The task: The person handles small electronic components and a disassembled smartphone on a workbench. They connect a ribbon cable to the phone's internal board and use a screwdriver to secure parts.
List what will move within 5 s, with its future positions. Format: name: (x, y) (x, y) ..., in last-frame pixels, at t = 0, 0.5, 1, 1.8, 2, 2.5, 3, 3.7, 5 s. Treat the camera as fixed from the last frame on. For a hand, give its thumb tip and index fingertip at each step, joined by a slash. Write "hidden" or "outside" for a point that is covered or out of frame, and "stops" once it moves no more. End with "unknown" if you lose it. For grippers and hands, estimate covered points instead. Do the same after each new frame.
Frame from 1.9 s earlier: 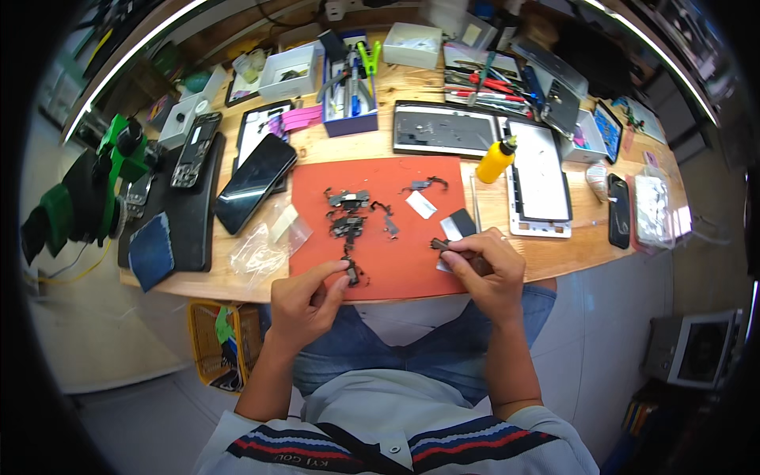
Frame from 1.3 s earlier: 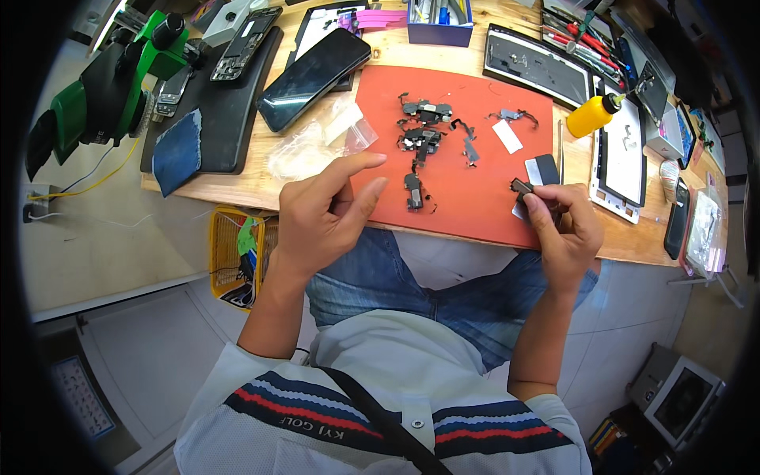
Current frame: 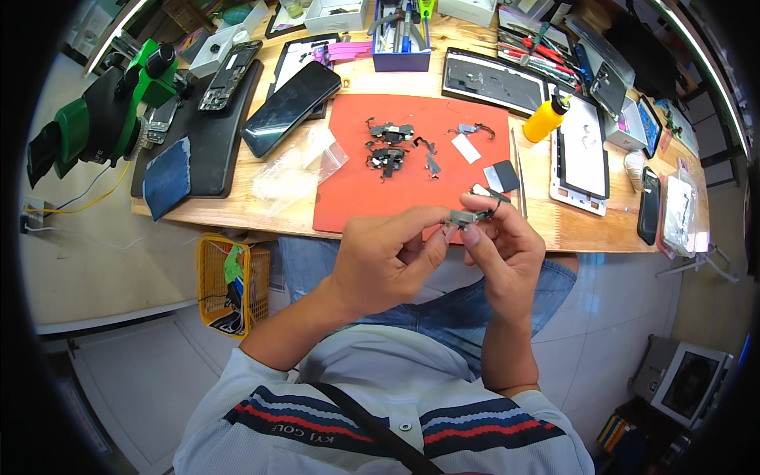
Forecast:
earpiece speaker with flex cable and silver plate: (467, 218) (482, 232) (472, 245) (460, 266) (455, 266) (479, 252) (493, 235) (468, 243) (470, 231)
left hand: (444, 235)/(446, 217) (454, 244)/(457, 218) (447, 237)/(455, 239) (452, 229)/(457, 229) (447, 226)/(452, 235) (441, 224)/(442, 231) (439, 231)/(439, 233) (440, 221)/(444, 219) (446, 248)/(445, 237)
right hand: (463, 230)/(466, 200) (478, 242)/(477, 226) (489, 261)/(466, 235) (466, 270)/(462, 273) (461, 271)/(455, 275) (485, 256)/(481, 259) (497, 239)/(490, 245) (474, 248)/(466, 254) (479, 235)/(469, 242)

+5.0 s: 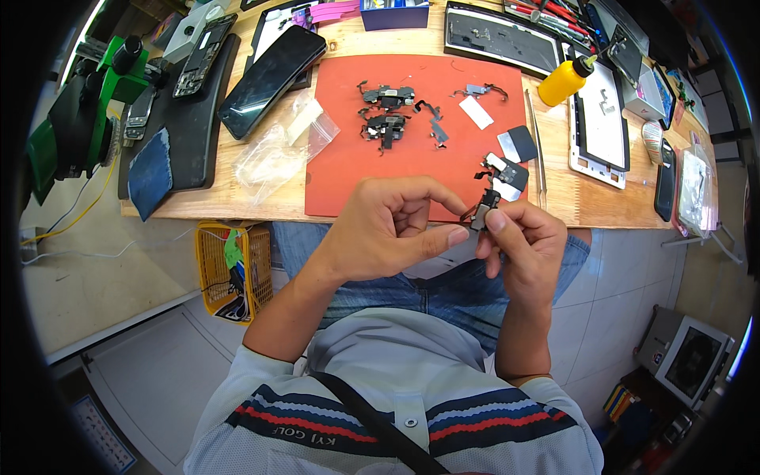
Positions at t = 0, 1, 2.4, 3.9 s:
small black speaker module: (506, 171) (506, 171) (506, 171) (514, 152)
earpiece speaker with flex cable and silver plate: (484, 209) (473, 210) (472, 207) (451, 188)
left hand: (457, 229)/(455, 216) (444, 214)/(456, 218) (451, 213)/(454, 216) (459, 290)/(457, 273)
right hand: (494, 212)/(482, 219) (484, 215)/(473, 221) (476, 221)/(467, 221) (507, 173)/(515, 151)

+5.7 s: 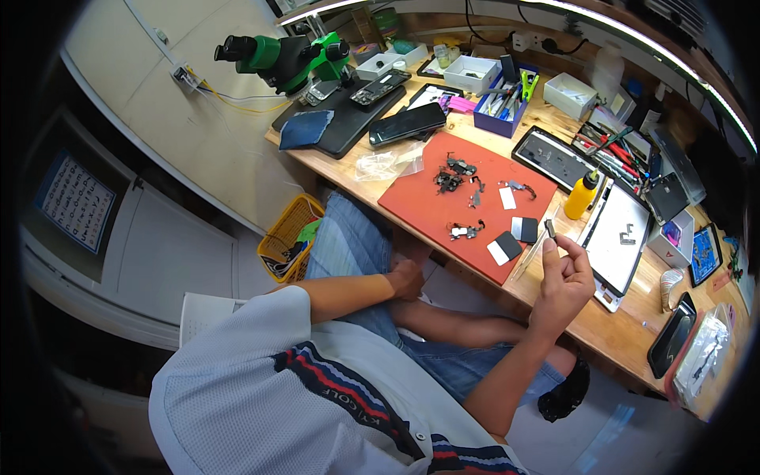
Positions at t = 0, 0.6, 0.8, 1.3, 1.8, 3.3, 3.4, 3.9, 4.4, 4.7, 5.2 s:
small black speaker module: (550, 229) (550, 224) (524, 230) (509, 236) stops
white plastic drawer with tape roll: hidden hidden hidden hidden hidden (256, 12) (264, 8) outside stops
left hand: (415, 298)/(404, 286) (412, 296)/(419, 287) (357, 257)/(382, 250) (340, 216)/(363, 200) (193, 44)/(209, 34) (266, 36)/(266, 37) (273, 32)/(272, 33) outside (258, 18)/(253, 17) outside outside
right hand: (550, 241)/(555, 238) (551, 235)/(560, 234) (528, 247)/(539, 242) (532, 205)/(542, 201) (536, 204)/(542, 195) (469, 166)/(480, 172) (471, 170)/(481, 176) (464, 207)/(469, 212) (448, 217)/(451, 222) (446, 165)/(450, 169) (436, 204)/(440, 210)

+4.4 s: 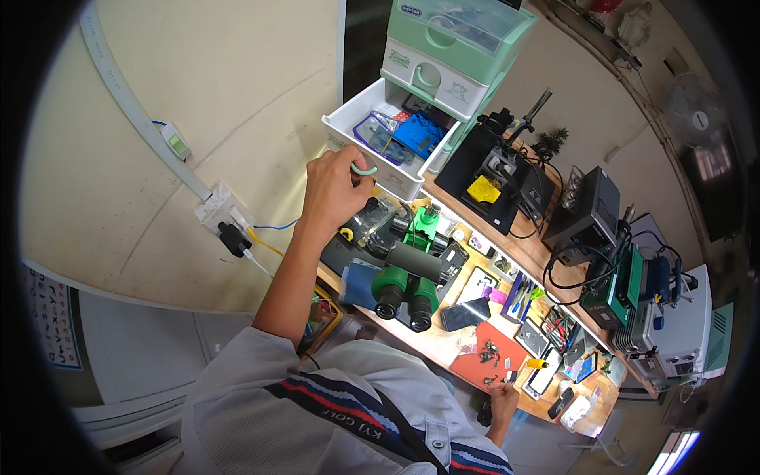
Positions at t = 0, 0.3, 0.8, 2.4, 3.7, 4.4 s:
clear zip bag with handwritten label: hidden hidden hidden hidden (573, 303) (520, 435)
white plastic drawer with blue items: (382, 145) (404, 125) (432, 119) hidden hidden hidden
left hand: (367, 174)/(360, 167) (409, 155)/(402, 120) (417, 102)/(409, 86) (417, 418)/(444, 409) (464, 417)/(480, 409) (491, 446)/(519, 444)
right hand: (491, 387)/(491, 388) (499, 371)/(499, 371) (489, 383)/(489, 384) (551, 373)/(546, 372) (575, 293)/(579, 293) (515, 451)/(511, 447)

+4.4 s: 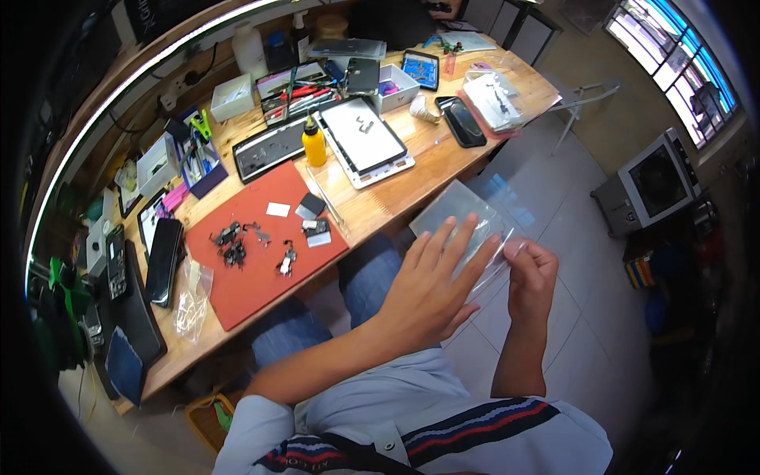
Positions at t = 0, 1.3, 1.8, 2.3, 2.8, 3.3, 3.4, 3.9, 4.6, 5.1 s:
clear zip bag with handwritten label: (465, 232) (414, 215) (397, 199) (384, 193) (389, 173) (398, 173) (394, 178) (404, 194) (436, 174) (442, 183)
small black flex cable: hidden (422, 233) (394, 209) hidden hidden hidden hidden hidden hidden (286, 187)
left hand: (473, 300)/(496, 240) (358, 201)/(358, 229) (302, 193)/(352, 201) (317, 200)/(361, 190) (322, 205)/(354, 186) (336, 204)/(354, 185) (337, 204)/(359, 183) (384, 223)/(397, 215) (291, 143)/(298, 179) (235, 122)/(276, 142)
right hand: (517, 246)/(501, 251) (458, 199)/(453, 210) (448, 186)/(444, 194) (417, 162)/(428, 173) (420, 132)/(426, 148) (439, 125)/(441, 146) (433, 130)/(435, 151) (430, 129)/(435, 151) (486, 130)/(477, 145) (499, 158)/(486, 171)

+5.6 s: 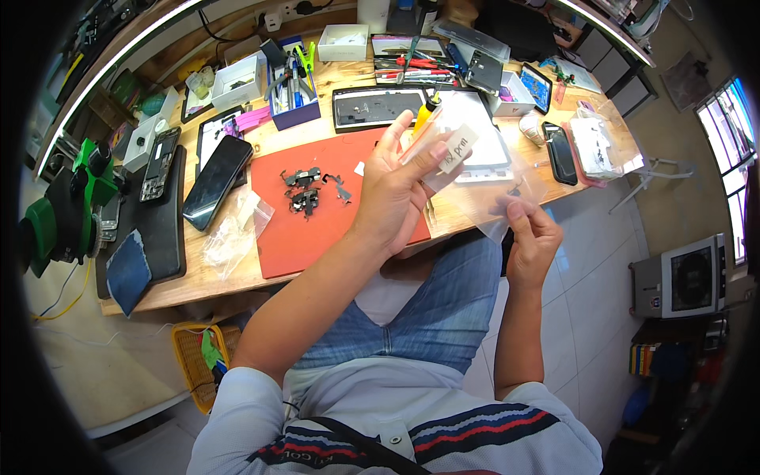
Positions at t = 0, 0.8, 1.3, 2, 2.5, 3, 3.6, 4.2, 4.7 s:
thin black flex cable with bluish tab: (511, 199) (521, 216) (503, 216) hidden hidden (511, 285) (526, 282) hidden hidden
clear zip bag with handwritten label: (473, 169) (482, 245) (484, 239) (484, 231) (478, 262) (488, 259) (504, 262) (614, 122) (593, 140)
left hand: (442, 143)/(424, 117) (494, 249)/(473, 233) (496, 244)/(482, 228) (492, 213)/(496, 211) (489, 235)/(489, 229) (486, 228)/(485, 224) (485, 245)/(484, 242) (408, 286)/(412, 264) (291, 276)/(285, 260)
right hand: (511, 206)/(505, 197) (518, 235)/(529, 183) (519, 245)/(522, 213) (518, 222)/(522, 198) (503, 231)/(504, 227) (509, 224)/(505, 219) (518, 225)/(516, 218) (612, 125)/(622, 115) (615, 127)/(618, 124)

